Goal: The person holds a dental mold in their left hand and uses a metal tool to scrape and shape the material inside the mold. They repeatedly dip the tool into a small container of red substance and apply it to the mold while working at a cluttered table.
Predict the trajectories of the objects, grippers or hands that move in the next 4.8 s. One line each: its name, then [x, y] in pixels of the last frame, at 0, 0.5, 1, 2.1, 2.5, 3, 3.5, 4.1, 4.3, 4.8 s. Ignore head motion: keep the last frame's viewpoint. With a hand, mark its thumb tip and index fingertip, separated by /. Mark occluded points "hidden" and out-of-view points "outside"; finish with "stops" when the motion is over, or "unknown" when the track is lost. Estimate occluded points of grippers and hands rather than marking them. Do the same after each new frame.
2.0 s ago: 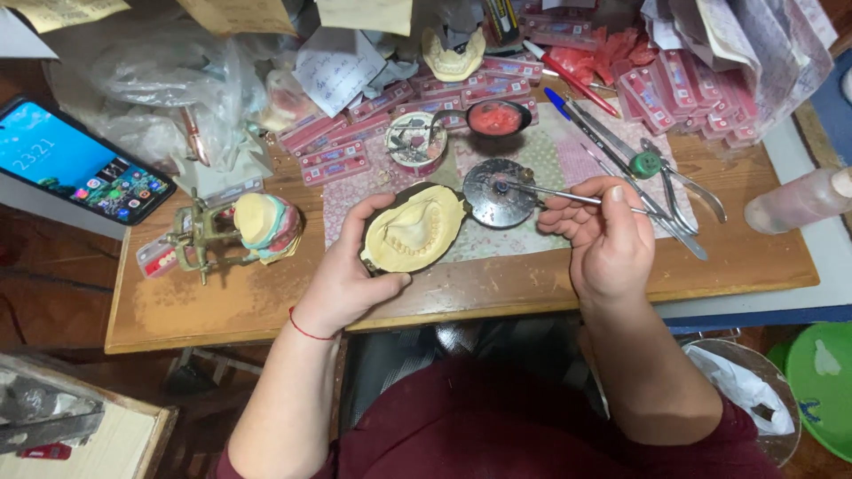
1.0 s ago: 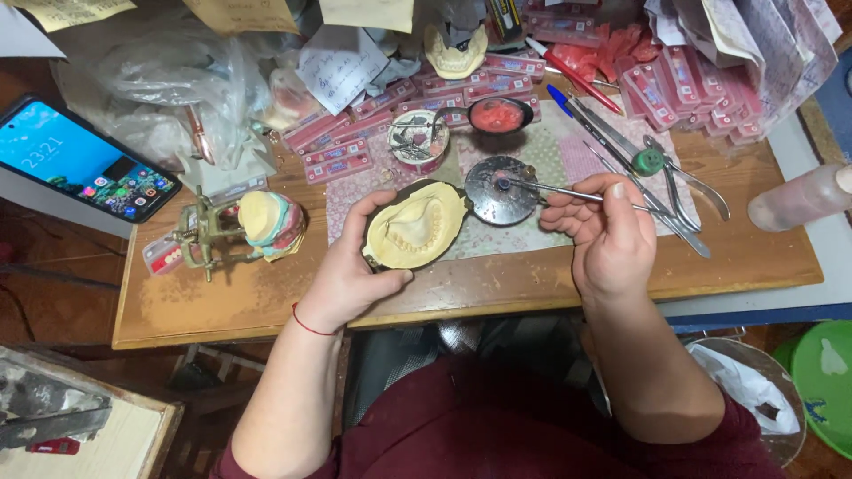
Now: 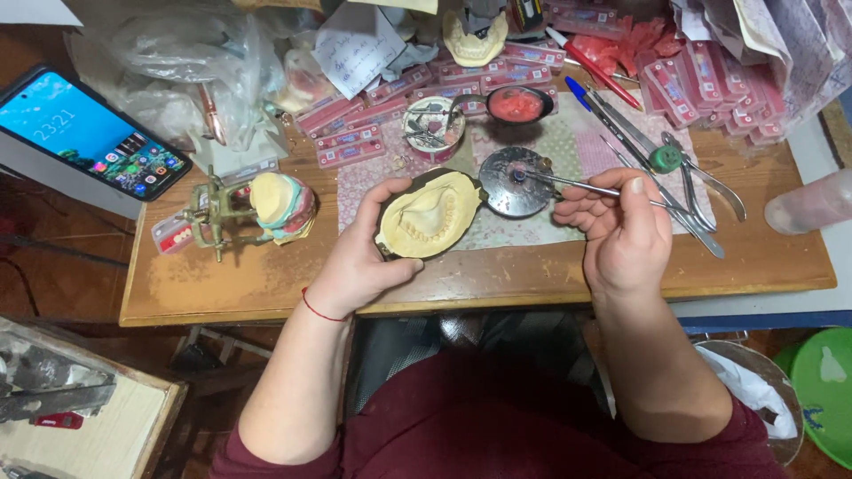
thin metal carving tool: [599, 190] [600, 191] [519, 253] [477, 261] [470, 237] [488, 240] [475, 250] [485, 214] [500, 236] [517, 248]
right hand: [641, 178]/[601, 180] [646, 179]/[604, 181] [526, 247]/[509, 247] [460, 257]/[469, 258] [444, 231]/[467, 236] [468, 239]/[462, 243] [453, 256]/[453, 249] [463, 211]/[473, 228] [482, 224]/[476, 230] [514, 237]/[494, 239]

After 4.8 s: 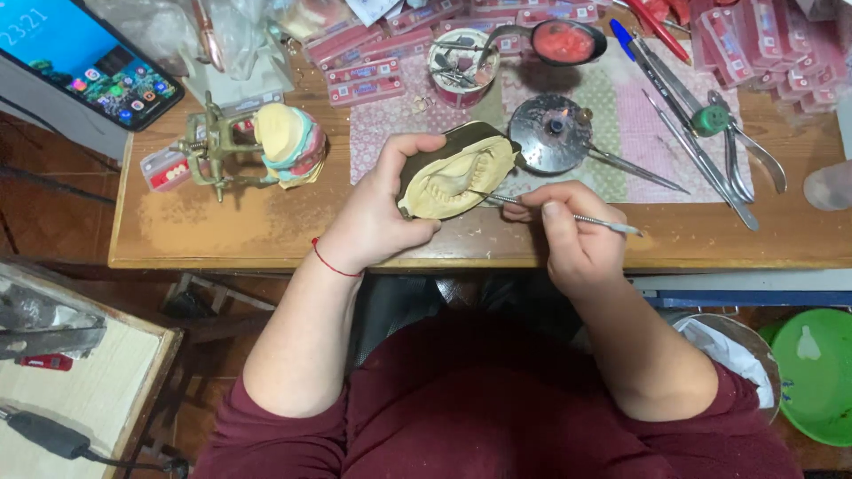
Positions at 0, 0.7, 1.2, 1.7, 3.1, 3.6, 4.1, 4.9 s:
thin metal carving tool: [554, 212] [553, 208] [526, 217] [521, 259] [542, 233] [541, 232] [540, 230] [527, 243]
right hand: [553, 200]/[528, 200] [544, 198]/[523, 202] [526, 213]/[510, 211] [513, 263]/[502, 244] [536, 231]/[520, 220] [535, 232]/[518, 221] [533, 228]/[516, 217] [512, 243]/[498, 227]

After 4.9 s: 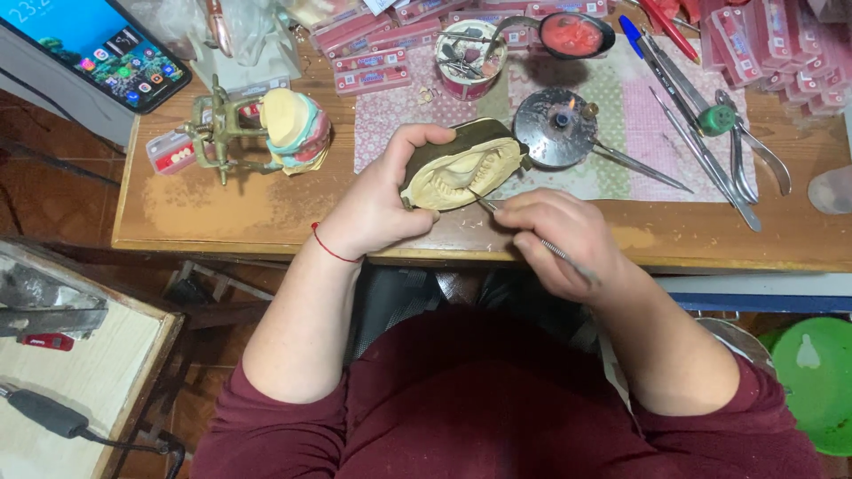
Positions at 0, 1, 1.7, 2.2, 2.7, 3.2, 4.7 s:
yellow dental mold in dark metal flask: [462, 166] [464, 166] [463, 168] [461, 166] [476, 157] [471, 163] [467, 163]
thin metal carving tool: [532, 236] [545, 234] [563, 243] [544, 232] [680, 143] [663, 146] [660, 148]
left hand: [432, 217]/[449, 138] [433, 218]/[450, 140] [431, 217]/[448, 140] [432, 219]/[446, 137] [451, 215]/[451, 122] [460, 219]/[442, 123] [456, 222]/[452, 127]
right hand: [517, 236]/[504, 218] [531, 237]/[514, 219] [546, 239]/[529, 233] [531, 232]/[516, 222] [696, 125]/[663, 127] [705, 135]/[656, 134] [704, 137]/[659, 139]

